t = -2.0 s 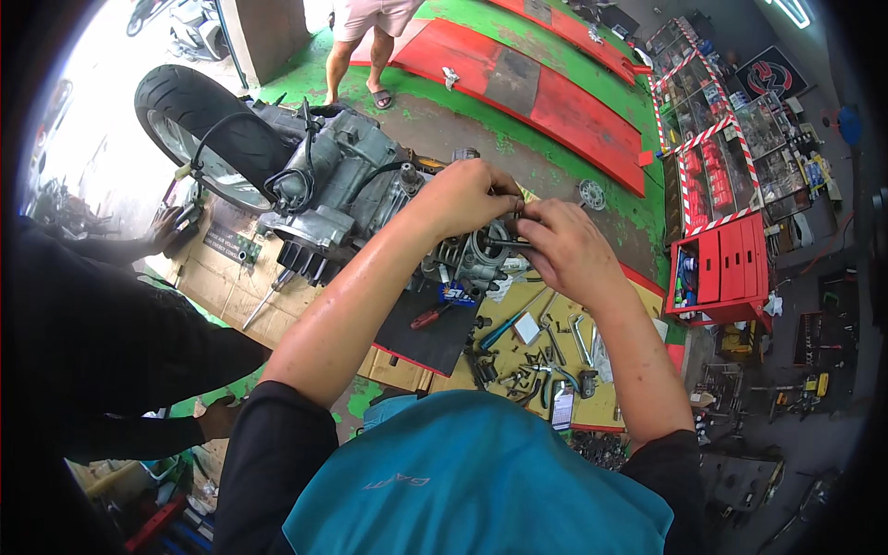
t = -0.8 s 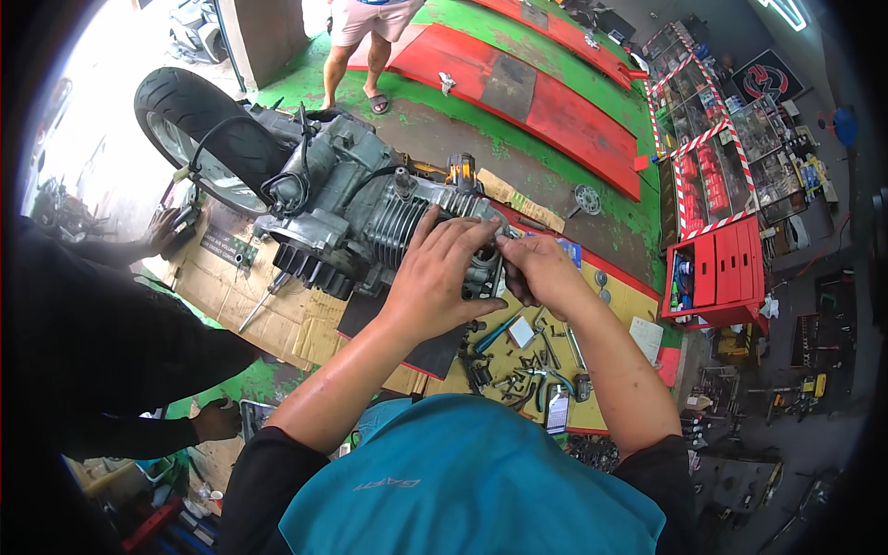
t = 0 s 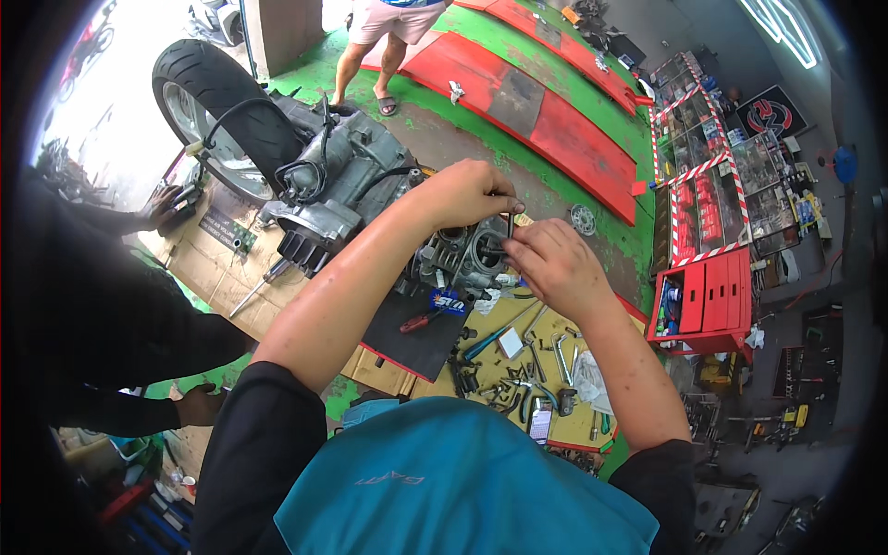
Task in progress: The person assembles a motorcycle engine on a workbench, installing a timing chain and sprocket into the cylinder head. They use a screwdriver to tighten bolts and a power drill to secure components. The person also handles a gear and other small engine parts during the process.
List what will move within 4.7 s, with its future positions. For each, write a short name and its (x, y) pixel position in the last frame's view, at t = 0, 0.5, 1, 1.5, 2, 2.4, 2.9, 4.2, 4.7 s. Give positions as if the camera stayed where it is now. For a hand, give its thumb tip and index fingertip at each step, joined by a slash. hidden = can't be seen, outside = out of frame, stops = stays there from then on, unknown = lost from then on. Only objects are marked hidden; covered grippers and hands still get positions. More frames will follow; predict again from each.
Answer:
dark L-shaped hex key: (509, 226) (512, 224) (510, 278) (500, 239) (518, 232) (499, 254) (512, 257) (505, 280) (509, 241)
left hand: (512, 210)/(509, 205) (517, 210)/(517, 206) (480, 206)/(487, 196) (499, 266)/(500, 247) (516, 216)/(524, 201) (502, 263)/(516, 239) (493, 263)/(499, 251) (480, 251)/(487, 245) (496, 248)/(506, 233)
right hand: (517, 267)/(508, 242) (527, 261)/(510, 247) (507, 258)/(512, 258) (512, 242)/(517, 272) (512, 248)/(517, 270) (518, 245)/(520, 278) (527, 264)/(525, 240) (509, 249)/(517, 266) (516, 241)/(524, 273)

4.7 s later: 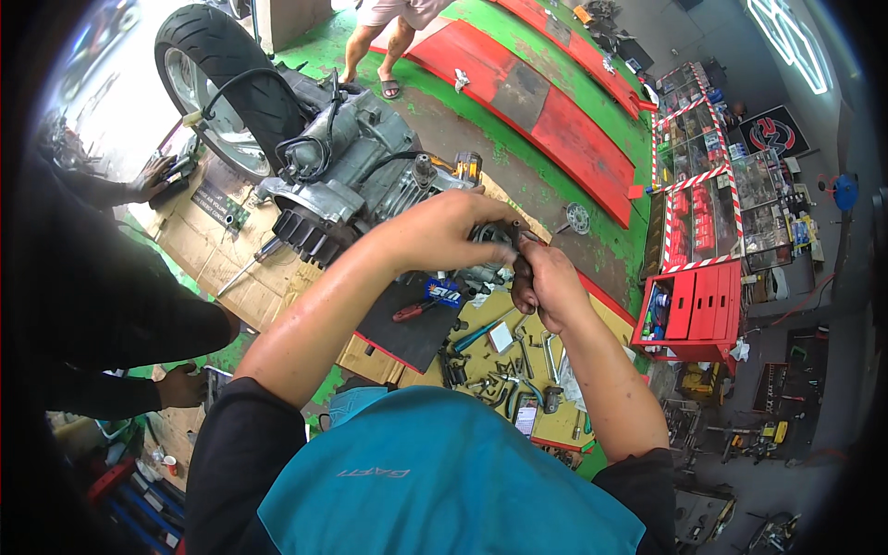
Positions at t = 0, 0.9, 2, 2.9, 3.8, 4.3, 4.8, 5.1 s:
dark L-shaped hex key: (515, 236) (517, 239) (517, 233) (501, 248) (521, 230) (515, 271) (503, 272) (501, 276)
left hand: (502, 242)/(513, 228) (527, 202)/(535, 198) (521, 214)/(520, 206) (488, 271)/(512, 232) (528, 211)/(519, 206) (495, 237)/(502, 226) (490, 311)/(512, 222) (485, 285)/(516, 222)
right hand: (521, 236)/(527, 269) (520, 262)/(519, 245) (535, 257)/(530, 224) (520, 243)/(518, 273) (524, 265)/(521, 244) (511, 257)/(522, 253) (510, 240)/(511, 274) (504, 243)/(516, 266)

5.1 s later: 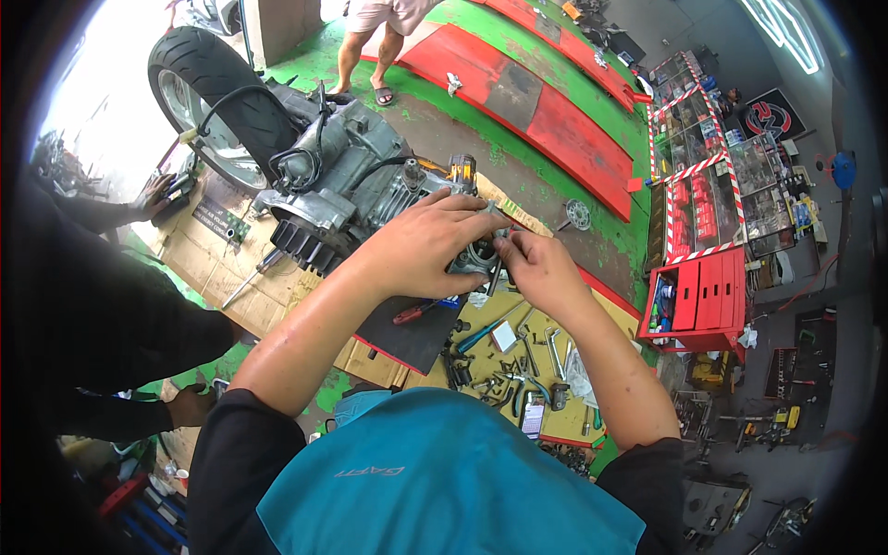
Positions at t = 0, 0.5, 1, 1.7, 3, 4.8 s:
dark L-shaped hex key: (495, 275) (495, 273) (499, 249) (491, 256) (500, 298) (437, 279)
left hand: (479, 284)/(506, 220) (469, 264)/(501, 226) (474, 238)/(505, 213) (478, 280)/(491, 254) (460, 235)/(462, 230) (439, 279)/(456, 196)
right hand: (496, 242)/(510, 264) (496, 249)/(507, 255) (504, 236)/(505, 269) (496, 231)/(497, 261) (511, 293)/(498, 306) (447, 264)/(438, 252)

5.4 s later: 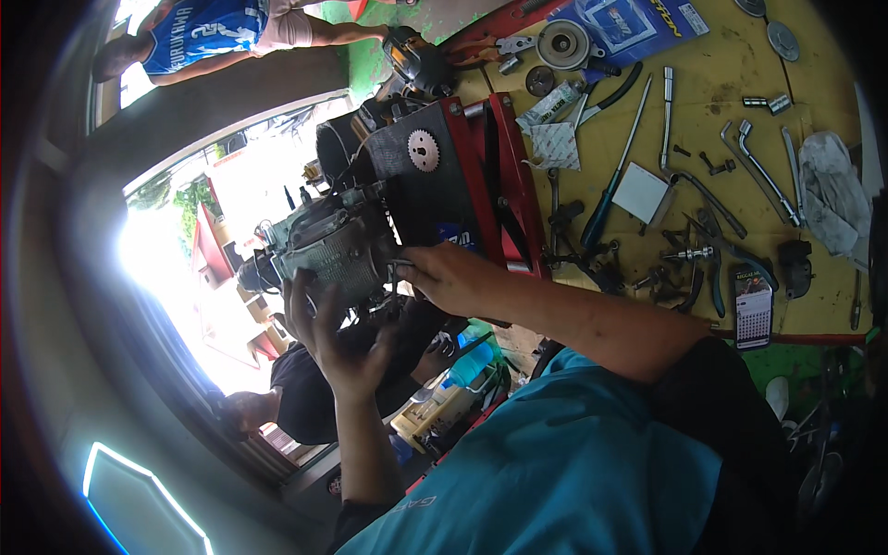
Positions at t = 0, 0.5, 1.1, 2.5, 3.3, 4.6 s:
dark L-shaped hex key: (398, 262) (394, 239) (401, 244) (394, 238) (399, 251) (394, 238)
left hand: (384, 313)/(329, 281) (372, 250)/(386, 223) (381, 277)/(390, 247) (379, 245)/(391, 224) (390, 254)/(412, 216) (392, 250)/(405, 215)
right hand: (399, 268)/(403, 269) (389, 254)/(421, 291) (390, 258)/(430, 282) (406, 262)/(417, 250) (402, 260)/(409, 243) (398, 263)/(410, 248)

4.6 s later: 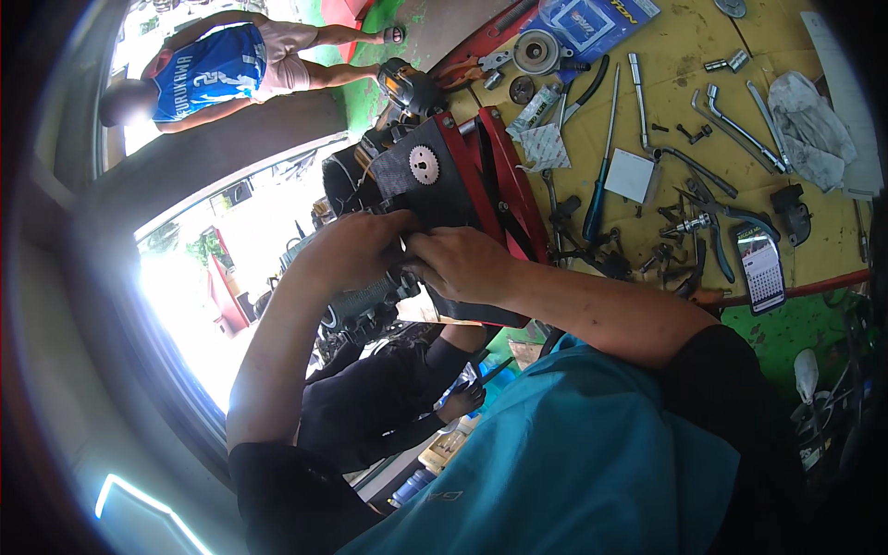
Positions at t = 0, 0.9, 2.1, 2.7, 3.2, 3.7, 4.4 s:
dark L-shaped hex key: (404, 247) hidden hidden (402, 251) (404, 254) (406, 256) (396, 263)
left hand: (403, 258)/(413, 225) (396, 273)/(397, 260) (401, 271)/(407, 255) (395, 243)/(409, 217) (396, 272)/(394, 260) (400, 268)/(403, 255) (369, 234)/(385, 202)
right hand: (409, 270)/(420, 256) (400, 259)/(423, 274) (408, 261)/(431, 265) (407, 261)/(426, 265) (403, 262)/(431, 268) (409, 260)/(423, 267) (398, 273)/(392, 268)

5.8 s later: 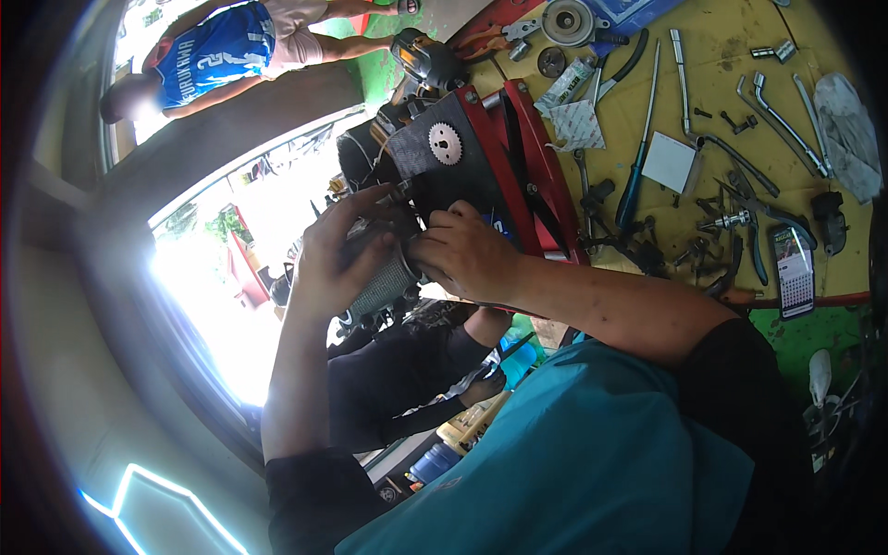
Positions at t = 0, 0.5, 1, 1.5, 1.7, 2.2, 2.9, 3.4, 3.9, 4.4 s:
dark L-shaped hex key: (413, 247) (424, 260) (430, 261) (425, 266) (425, 265) (424, 234) (431, 246) (436, 256) (424, 246) hidden
left hand: (385, 239)/(382, 189) (383, 240)/(377, 182) (379, 240)/(376, 180) (379, 238)/(377, 180) (378, 237)/(375, 179) (379, 233)/(371, 177) (379, 232)/(373, 176) (378, 232)/(370, 176) (389, 238)/(389, 190) (418, 258)/(443, 218)
right hand: (424, 269)/(421, 261) (424, 270)/(417, 253) (427, 270)/(412, 251) (431, 273)/(415, 252) (428, 261)/(417, 246) (439, 231)/(435, 226) (436, 256)/(430, 243) (440, 265)/(438, 252) (420, 252)/(445, 255) (420, 248)/(451, 254)

